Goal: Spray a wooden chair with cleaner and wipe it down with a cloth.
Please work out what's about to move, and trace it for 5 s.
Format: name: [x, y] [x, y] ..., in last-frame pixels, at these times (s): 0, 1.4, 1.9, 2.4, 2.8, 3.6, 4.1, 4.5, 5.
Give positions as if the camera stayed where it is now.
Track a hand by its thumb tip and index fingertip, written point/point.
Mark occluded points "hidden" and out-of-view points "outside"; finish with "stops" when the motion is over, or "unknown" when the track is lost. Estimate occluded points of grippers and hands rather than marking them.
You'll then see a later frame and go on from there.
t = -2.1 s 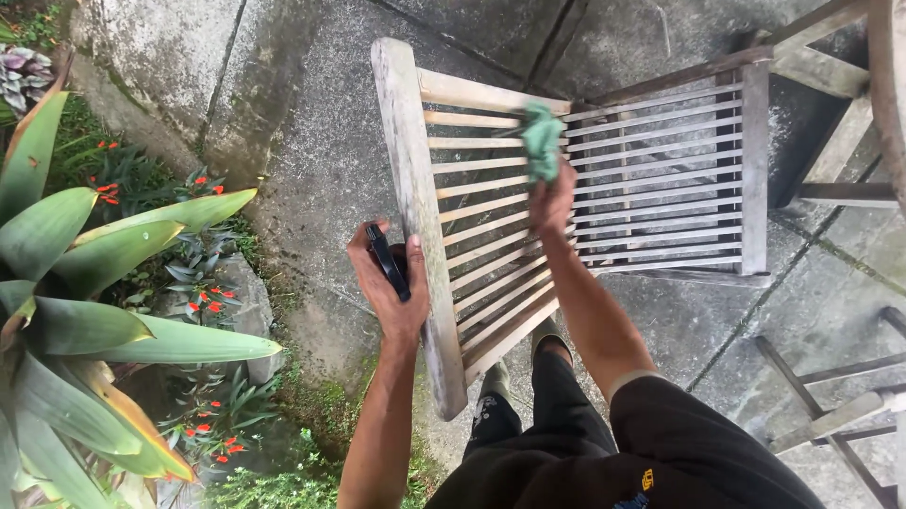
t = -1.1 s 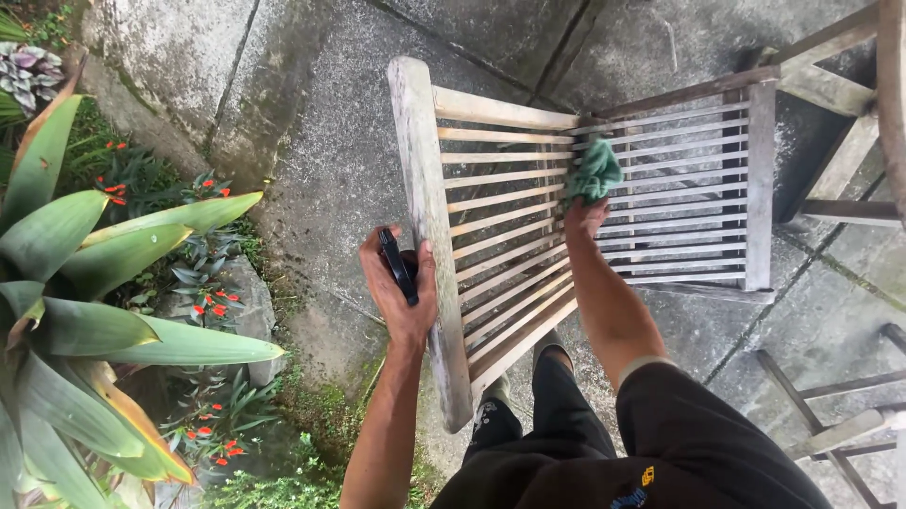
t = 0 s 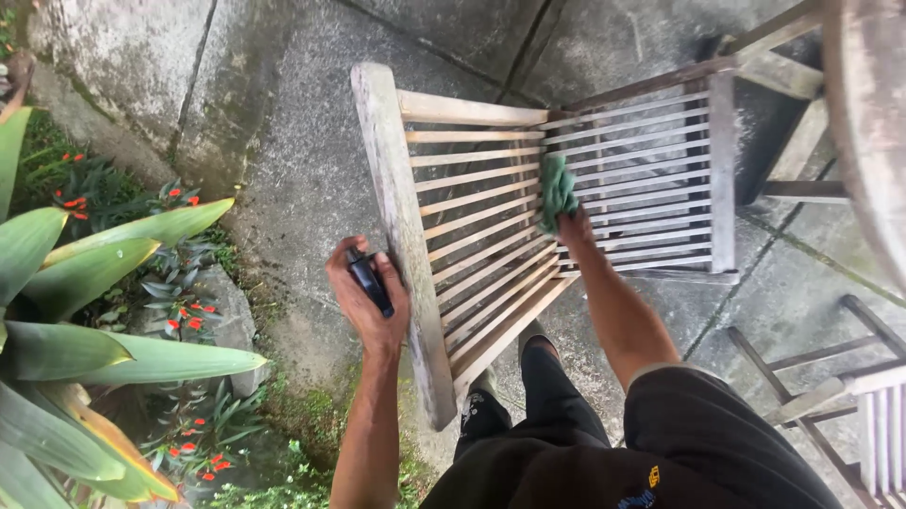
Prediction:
brown spray bottle with black trigger: [371, 283] [585, 253] [583, 247] [571, 257] [570, 265] [578, 280] [590, 288] [580, 297] [593, 302]
green cloth: [556, 192] [576, 136] [683, 111] [705, 127] [590, 148] [600, 176] [723, 178] [554, 211] [738, 199]
left hand: [379, 254]/[354, 243] [583, 242]/[578, 225] [585, 237]/[579, 218] [574, 245]/[567, 226] [573, 253]/[566, 231] [583, 270]/[574, 251] [595, 279]/[588, 259] [584, 288]/[577, 268] [597, 290]/[593, 268]
right hand: [561, 211]/[561, 202] [571, 162]/[564, 138] [647, 122]/[681, 104] [686, 147]/[691, 124] [587, 169]/[587, 150] [588, 194]/[609, 176] [704, 201]/[725, 174] [564, 231]/[556, 215] [714, 212]/[748, 194]

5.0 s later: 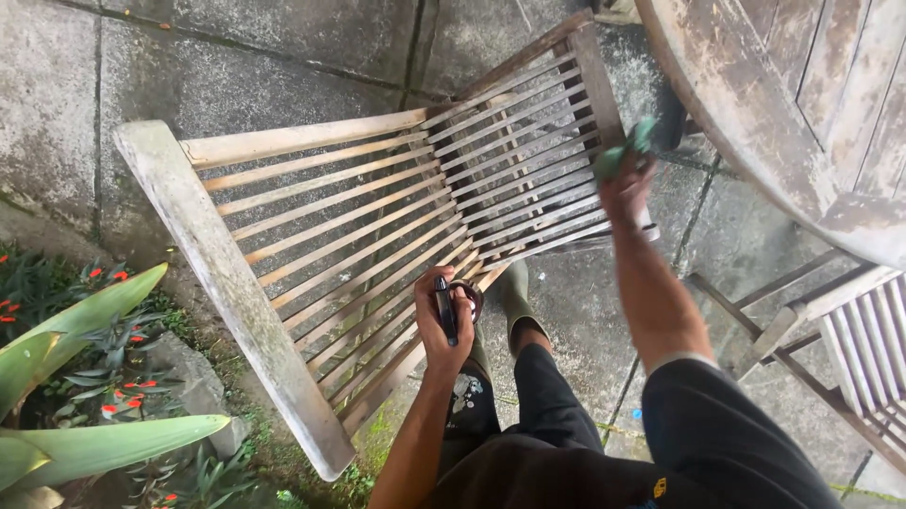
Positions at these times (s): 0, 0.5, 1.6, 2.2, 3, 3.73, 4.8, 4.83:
brown spray bottle with black trigger: [456, 305] [455, 313] [474, 319] [483, 315] [493, 228] [453, 260] [454, 317] [456, 320]
green cloth: [627, 151] [515, 196] [643, 167] [539, 227] [597, 72] [620, 178] [521, 231] [505, 240]
left hand: [459, 291]/[447, 270] [463, 302]/[450, 284] [479, 306]/[466, 288] [489, 305]/[480, 285] [498, 221]/[487, 197] [457, 245]/[445, 226] [462, 303]/[448, 282] [463, 308]/[449, 286]
right hand: [608, 170]/[635, 143] [514, 210]/[509, 196] [631, 193]/[642, 169] [548, 238]/[539, 229] [584, 96]/[600, 55] [606, 190]/[628, 173] [520, 237]/[533, 222] [508, 248]/[518, 230]

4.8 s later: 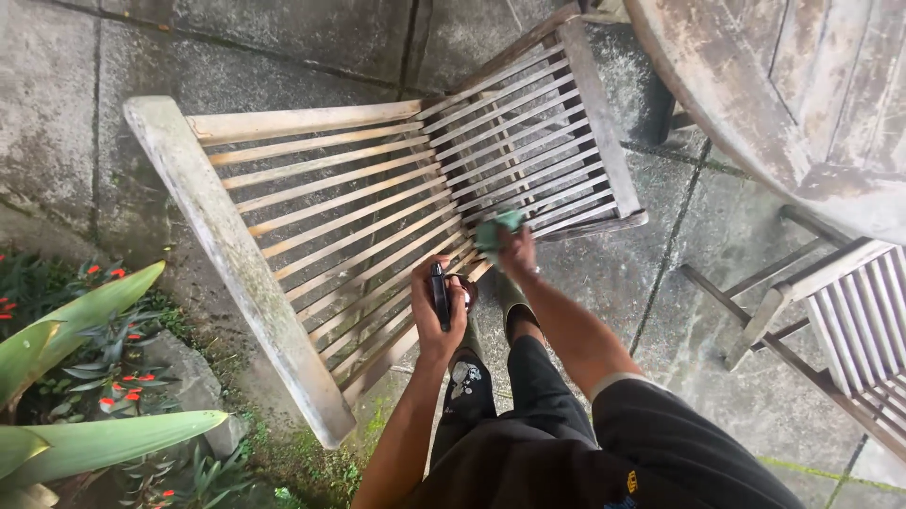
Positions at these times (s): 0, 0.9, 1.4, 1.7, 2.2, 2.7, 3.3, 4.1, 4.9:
brown spray bottle with black trigger: [450, 294] [678, 488] outside outside outside outside outside outside outside
green cloth: [497, 230] [754, 447] outside outside outside outside outside outside outside
left hand: [456, 283]/[443, 261] [707, 479]/[773, 462] outside outside outside outside outside outside outside
right hand: [500, 238]/[509, 220] [822, 425]/[743, 371] outside outside outside outside outside outside outside

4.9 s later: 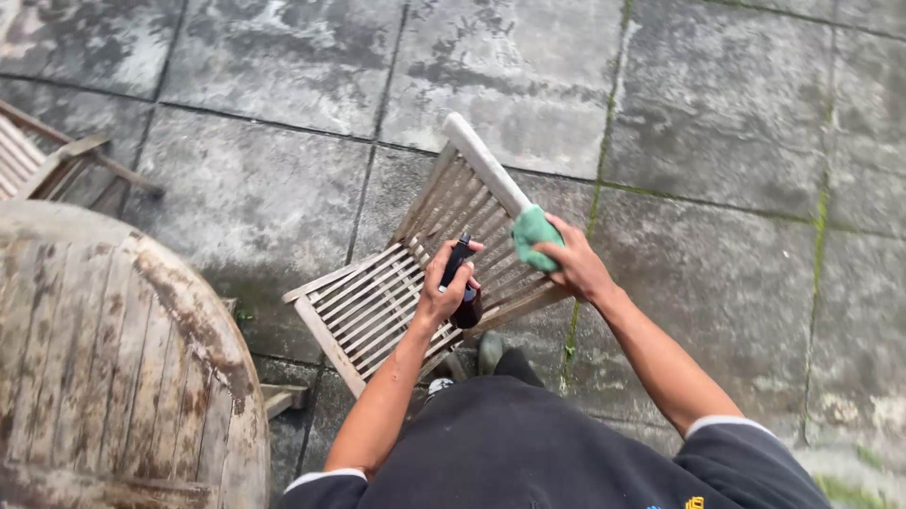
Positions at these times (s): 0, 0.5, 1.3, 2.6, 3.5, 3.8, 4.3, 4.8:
brown spray bottle with black trigger: [463, 290] [462, 281] [444, 316] [371, 293] [358, 309] [364, 317] [376, 312] [384, 325]
green cloth: [535, 238] [523, 213] [526, 225] [450, 209] [417, 244] [483, 178] [418, 250] [460, 224]
left hand: [468, 262]/[474, 247] [465, 256]/[469, 239] [451, 289]/[452, 273] [371, 273]/[370, 262] [363, 293]/[364, 282] [368, 299]/[369, 286] [381, 296]/[380, 286] [392, 311]/[392, 299]
right hand: [551, 268]/[534, 244] [531, 240]/[518, 222] [535, 254]/[523, 231] [435, 220]/[432, 218] [414, 245]/[406, 239] [458, 200]/[452, 182] [415, 269]/[410, 263] [456, 253]/[449, 235]

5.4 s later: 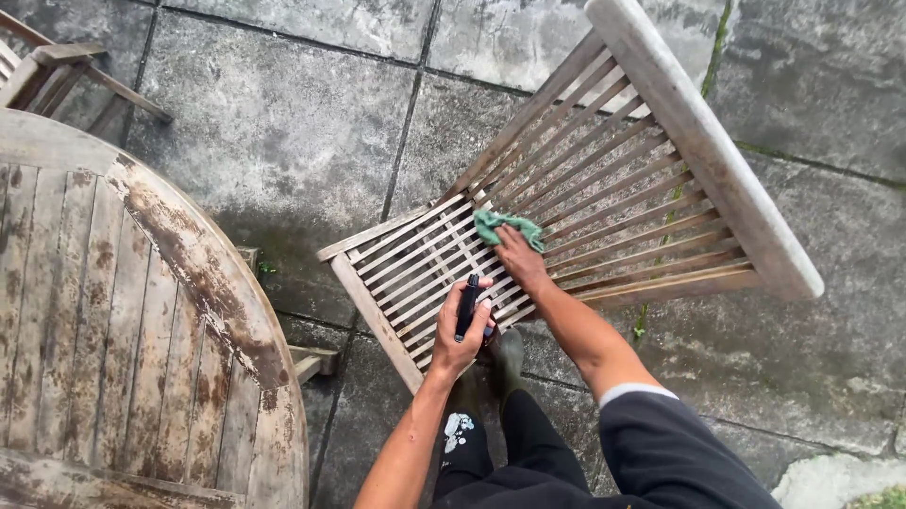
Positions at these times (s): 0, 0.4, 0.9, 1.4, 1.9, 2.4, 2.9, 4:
brown spray bottle with black trigger: [474, 317] [481, 327] [498, 334] [497, 340] [522, 347] [515, 354] [518, 348] [466, 305]
green cloth: [507, 229] [545, 235] [601, 212] [529, 266] [667, 250] [542, 292] [754, 245] [482, 200]
left hand: [486, 305]/[487, 286] [492, 316]/[492, 295] [513, 327]/[514, 308] [510, 328]/[509, 307] [535, 336]/[537, 316] [529, 343]/[530, 323] [532, 341]/[535, 320] [477, 295]/[475, 276]
right hand: [499, 250]/[493, 239] [551, 253]/[544, 231] [587, 234]/[568, 221] [529, 279]/[511, 269] [652, 272]/[634, 254] [531, 307]/[521, 298] [705, 272]/[712, 243] [475, 220]/[464, 207]

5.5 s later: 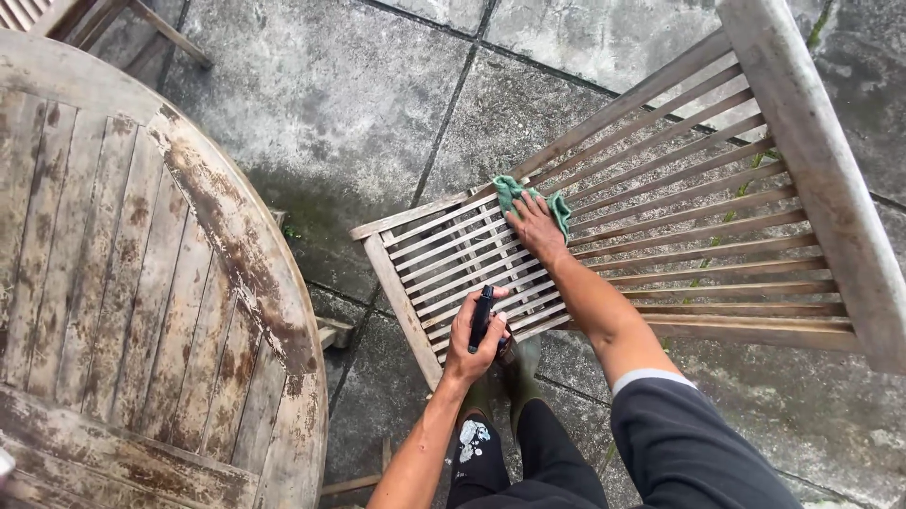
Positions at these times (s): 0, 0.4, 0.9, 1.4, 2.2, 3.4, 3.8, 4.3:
brown spray bottle with black trigger: [488, 325] [507, 335] [521, 341] [509, 343] [535, 363] [550, 380] [566, 387] [582, 398]
green cloth: [531, 205] [681, 136] [630, 178] [544, 247] [564, 261] [573, 299] [686, 307] [641, 317]
left hand: [501, 315]/[500, 294] [524, 326]/[524, 303] [538, 334]/[539, 311] [525, 335]/[525, 311] [554, 356]/[555, 331] [565, 372]/[563, 340] [584, 377]/[584, 356] [599, 391]/[601, 370]
right hand: [523, 220]/[509, 211] [655, 153]/[640, 140] [626, 201]/[603, 183] [545, 257]/[532, 244] [566, 276]/[551, 265] [566, 309]/[554, 295] [681, 327]/[676, 310] [624, 320]/[615, 303]

